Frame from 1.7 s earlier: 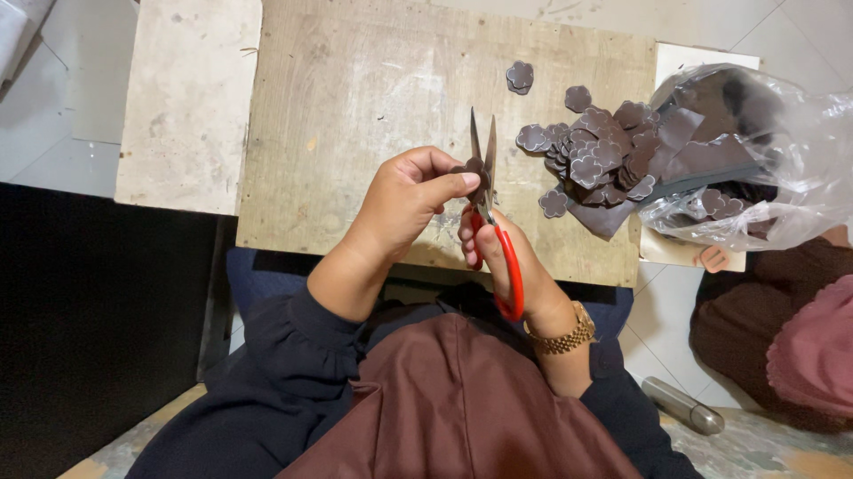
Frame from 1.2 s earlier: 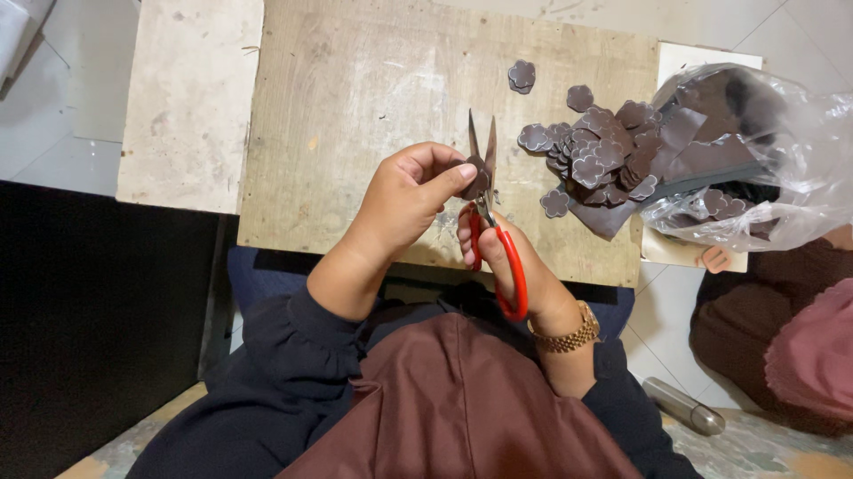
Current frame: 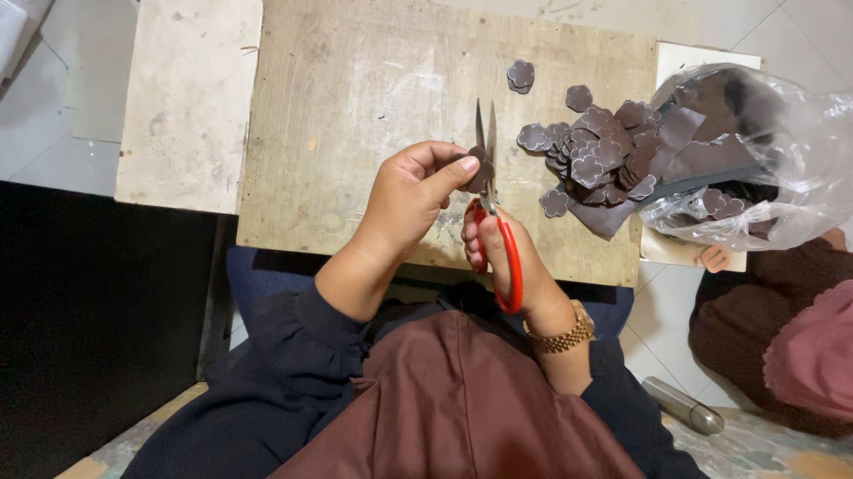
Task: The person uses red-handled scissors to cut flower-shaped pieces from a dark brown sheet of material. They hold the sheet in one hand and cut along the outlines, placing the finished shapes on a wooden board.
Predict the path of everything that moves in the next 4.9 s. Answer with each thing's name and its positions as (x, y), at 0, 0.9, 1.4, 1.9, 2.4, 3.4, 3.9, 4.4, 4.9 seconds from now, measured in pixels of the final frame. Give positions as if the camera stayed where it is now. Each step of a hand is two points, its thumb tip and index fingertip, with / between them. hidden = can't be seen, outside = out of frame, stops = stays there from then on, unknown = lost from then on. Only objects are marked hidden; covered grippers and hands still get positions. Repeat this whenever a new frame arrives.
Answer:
red-handled scissors: (490, 208) (480, 215) (479, 217) stops
small brown flower cutout: (476, 172) (461, 179) (455, 182) (451, 183) (442, 185) (439, 175) (434, 161) (444, 162) (443, 161)
left hand: (468, 163)/(471, 159) (460, 163)/(462, 170) (455, 167)/(457, 172) (451, 169)/(453, 174) stops
right hand: (488, 218)/(467, 233) (477, 226)/(464, 244) (478, 231)/(470, 252) (480, 230)/(469, 254) (475, 228)/(475, 261) (473, 231)/(467, 255) (471, 230)/(473, 256) (474, 227)/(461, 249) (475, 229)/(468, 253)

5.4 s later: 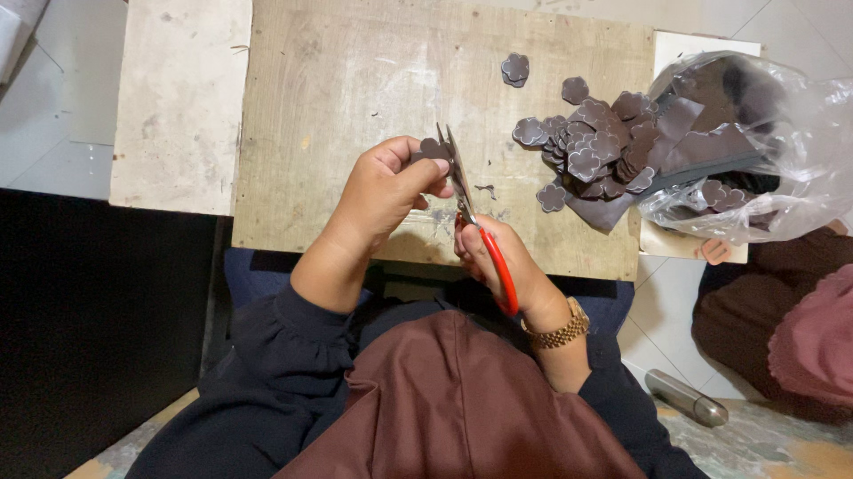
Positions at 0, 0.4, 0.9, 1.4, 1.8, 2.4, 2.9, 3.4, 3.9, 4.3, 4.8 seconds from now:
red-handled scissors: (468, 214) (466, 217) (467, 217) (469, 218) (470, 222) (473, 220) (474, 219) (473, 220) (494, 214) (538, 230) (533, 221)
small brown flower cutout: (433, 156) (434, 163) (433, 162) (437, 162) (438, 169) (439, 164) (440, 165) (439, 165) (428, 162) (346, 173) (278, 125)
left hand: (438, 163)/(439, 166) (442, 172)/(444, 172) (442, 172)/(446, 171) (441, 169)/(442, 160) (443, 177)/(444, 179) (440, 175)/(441, 169) (411, 155)/(439, 160) (419, 163)/(441, 165) (416, 165)/(422, 158) (347, 171)/(344, 164) (291, 118)/(243, 88)
right hand: (468, 227)/(466, 252) (464, 231)/(457, 249) (469, 231)/(463, 253) (470, 237)/(454, 247) (471, 245)/(453, 249) (478, 242)/(451, 245) (478, 237)/(451, 245) (476, 237)/(449, 245) (494, 216)/(474, 238) (544, 235)/(516, 254) (543, 222)/(517, 248)

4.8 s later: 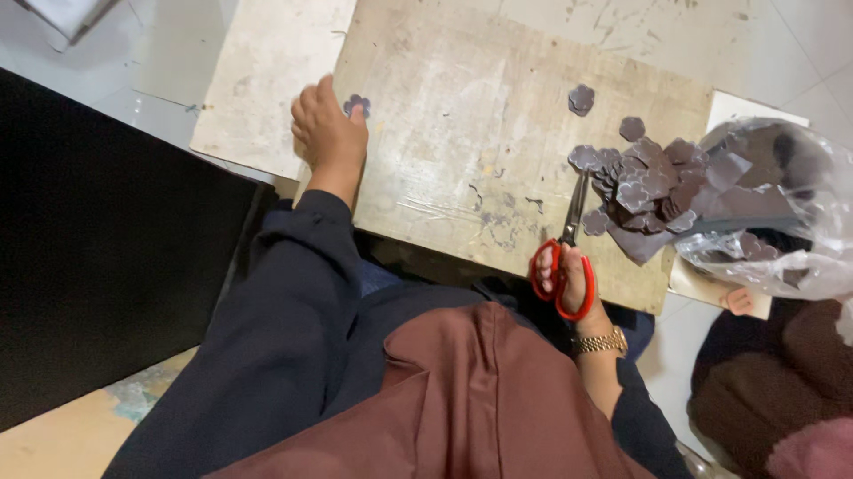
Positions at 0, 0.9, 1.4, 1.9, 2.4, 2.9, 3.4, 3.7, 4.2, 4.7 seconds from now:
red-handled scissors: (566, 243) (597, 266) (598, 260) (670, 176) (686, 170) (678, 176) (568, 203) (550, 216) (638, 211) (649, 214)
brown sheet with flower outlines: (646, 177) (657, 171) (631, 169) (579, 158) (560, 129) (550, 134) (530, 123) (529, 123) (538, 192) (543, 200)
left hand: (363, 104)/(327, 69) (647, 204)/(645, 158) (591, 199)/(604, 160) (533, 181)/(557, 134) (527, 136)/(554, 109) (551, 152)/(561, 151) (531, 130)/(544, 124) (538, 148)/(542, 134) (537, 194)/(509, 208) (532, 186)/(564, 163)
right hand: (577, 246)/(545, 266) (607, 274)/(562, 275) (597, 263)/(564, 268) (598, 176)/(618, 177) (593, 167)/(616, 166) (581, 171)/(606, 170) (524, 221)/(525, 208) (522, 239)/(512, 213) (584, 218)/(565, 202) (591, 214)/(587, 218)

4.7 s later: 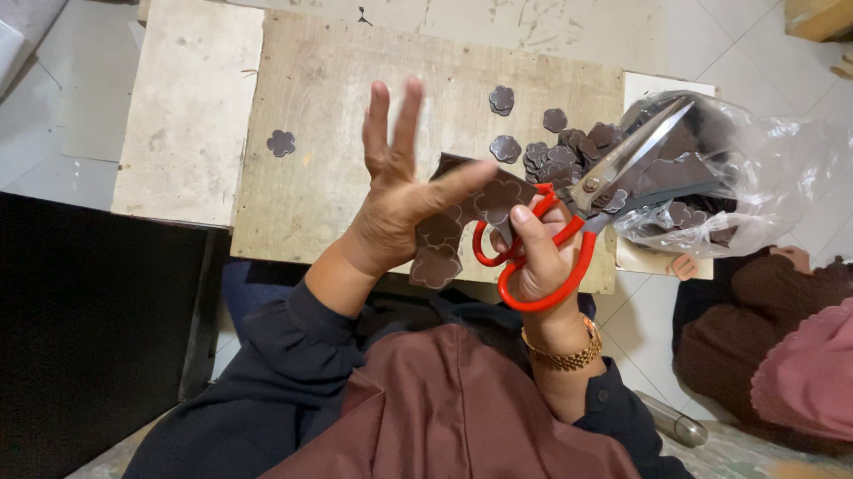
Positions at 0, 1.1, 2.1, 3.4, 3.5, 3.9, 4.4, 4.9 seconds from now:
red-handled scissors: (576, 202) (513, 214) (484, 224) (486, 228) (485, 227) (481, 224) stops
brown sheet with flower outlines: (464, 210) (441, 158) (434, 156) (433, 167) (432, 167) (426, 167) stops
left hand: (461, 194)/(481, 169) (453, 164)/(462, 133) (457, 171)/(464, 159) (459, 172)/(463, 169) (458, 170)/(463, 167) (460, 173)/(463, 177) (456, 171)/(463, 163) (452, 170)/(457, 163)
right hand: (524, 211)/(522, 215) (465, 243)/(473, 213) (461, 261)/(445, 221) (483, 249)/(454, 244) (482, 247)/(453, 244) (478, 254)/(455, 246) stops

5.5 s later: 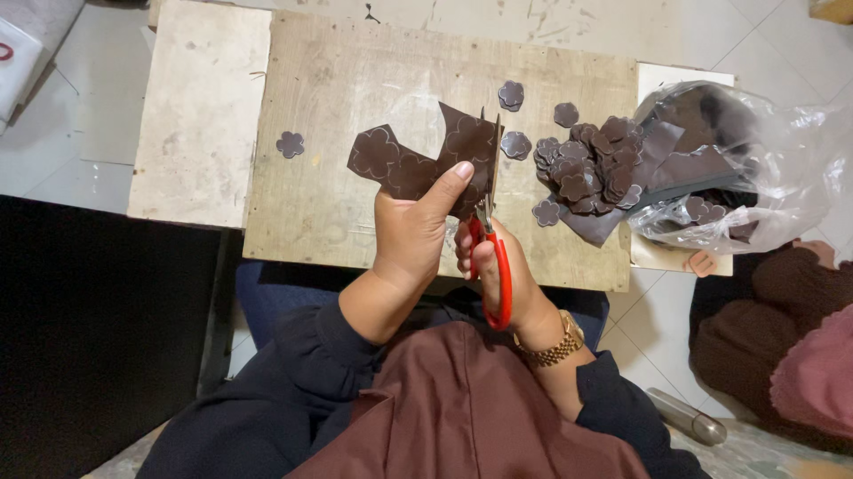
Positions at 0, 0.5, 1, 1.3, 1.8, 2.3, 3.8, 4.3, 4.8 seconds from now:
red-handled scissors: (488, 224) (505, 219) (494, 231) (495, 230) (493, 226) (494, 225) (490, 223) stops
brown sheet with flower outlines: (432, 168) (467, 157) (462, 176) (466, 186) (466, 184) (469, 182) (455, 192) stops
left hand: (462, 170)/(467, 167) (460, 157)/(445, 139) (465, 152)/(463, 158) (474, 167)/(484, 162) (469, 161)/(476, 157) (469, 162)/(478, 160) (460, 169)/(469, 172) (457, 173)/(466, 172) (460, 180)/(465, 183)
right hand: (486, 247)/(461, 245) (501, 234)/(476, 238) (489, 258)/(473, 250) (493, 257)/(457, 237) (498, 249)/(466, 249) (494, 238)/(472, 253) (489, 238)/(473, 254) (489, 241)/(479, 260) (485, 243)/(468, 255)

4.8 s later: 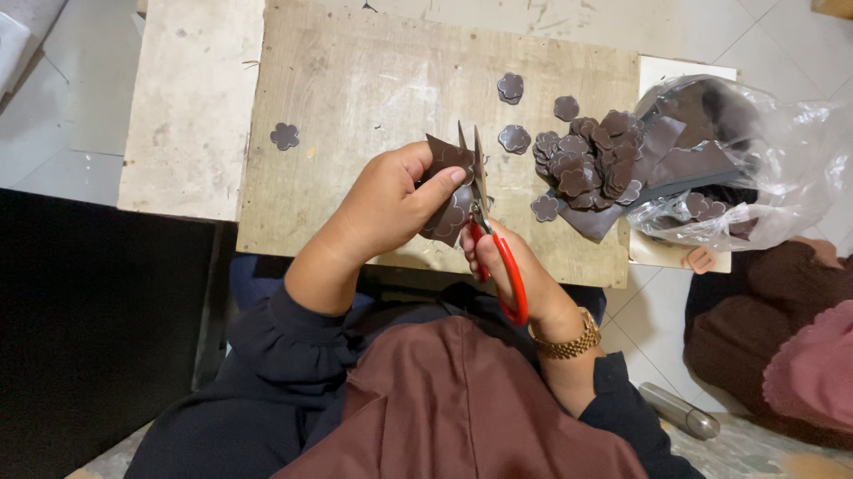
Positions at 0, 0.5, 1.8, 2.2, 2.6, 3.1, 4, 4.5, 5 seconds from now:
red-handled scissors: (484, 222) (483, 223) (477, 236) stops
brown sheet with flower outlines: (450, 190) (445, 187) (430, 198) (427, 199) (427, 204) (428, 203) stops
left hand: (458, 174)/(463, 177) (458, 169)/(466, 174) (446, 187)/(448, 192) (443, 186)/(443, 194) (442, 192)/(435, 207) (443, 190)/(436, 205) (448, 191)/(438, 206) (450, 195)/(458, 197) (453, 192)/(464, 193)
right hand: (483, 238)/(465, 250) (487, 237)/(470, 253) (482, 254)/(470, 264) (477, 257)/(473, 270) (479, 260)/(468, 270) (480, 259)/(470, 271) (479, 268)/(464, 265) (485, 266)/(455, 259) (483, 261)/(462, 261)

